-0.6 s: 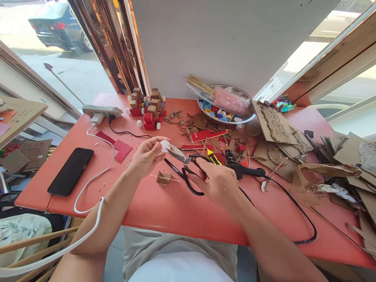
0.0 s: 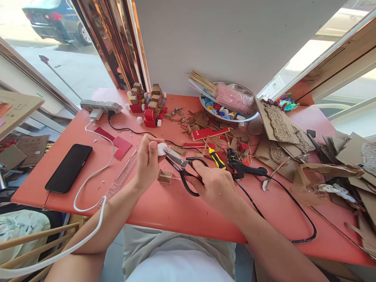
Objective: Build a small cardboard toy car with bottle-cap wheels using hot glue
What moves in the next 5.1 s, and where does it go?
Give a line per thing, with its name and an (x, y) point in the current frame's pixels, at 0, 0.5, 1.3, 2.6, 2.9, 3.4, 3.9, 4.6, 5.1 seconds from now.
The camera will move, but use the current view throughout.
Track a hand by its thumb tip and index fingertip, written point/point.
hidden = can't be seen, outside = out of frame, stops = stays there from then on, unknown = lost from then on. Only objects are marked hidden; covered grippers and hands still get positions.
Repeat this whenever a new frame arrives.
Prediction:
white bottle cap: (162, 149) (163, 147) (164, 148) (166, 148) (169, 150) (164, 144) (171, 149) (192, 164) (190, 164)
black-handled scissors: (186, 167) (185, 167) (196, 169) (191, 163) (189, 164) (194, 155) (196, 155) (194, 153) (194, 153)
left hand: (157, 139)/(161, 146) (158, 146)/(160, 147) (159, 135)/(160, 144) (165, 136)/(164, 148) (165, 139)/(167, 148) (162, 134)/(165, 139) (171, 146)/(170, 143) (163, 169)/(163, 175) (164, 168)/(162, 177)
right hand: (183, 171)/(185, 168) (186, 170)/(182, 171) (182, 183)/(189, 180) (191, 172)/(186, 166) (187, 170)/(187, 165) (190, 162)/(190, 162) (196, 161)/(195, 159) (182, 167)/(182, 158) (184, 171)/(187, 160)

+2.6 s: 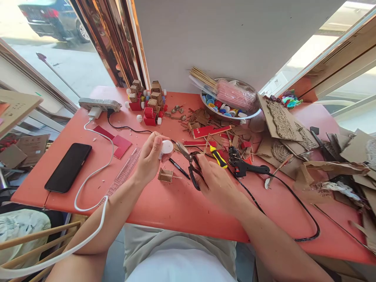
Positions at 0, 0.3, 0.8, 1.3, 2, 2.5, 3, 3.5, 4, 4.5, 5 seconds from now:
white bottle cap: (167, 146) (169, 149) (164, 142) (172, 147) (193, 162) (191, 163) (198, 164) (203, 163) (206, 163) (206, 163) (202, 161)
black-handled scissors: (192, 161) (190, 163) (195, 153) (197, 153) (191, 147) stops
small cardboard car body with axle: (166, 175) (166, 175) (166, 175) (166, 175) (166, 175) (169, 171) (173, 168) (179, 163) stops
left hand: (165, 134)/(164, 147) (165, 137)/(167, 147) (162, 131)/(165, 137) (172, 145)/(170, 141) (164, 168)/(163, 174) (164, 167)/(162, 176) (169, 163)/(169, 171) (166, 143)/(167, 146) (172, 148)/(173, 150) (178, 157)/(180, 164) (175, 155)/(179, 165)
right hand: (192, 171)/(186, 165) (188, 169)/(188, 163) (191, 160)/(191, 160) (197, 159)/(196, 157) (183, 166)/(182, 157) (185, 170)/(188, 159) (181, 164)/(184, 163) (184, 160)/(192, 165) (186, 158)/(193, 164) (187, 158)/(194, 165) (194, 150)/(189, 158)

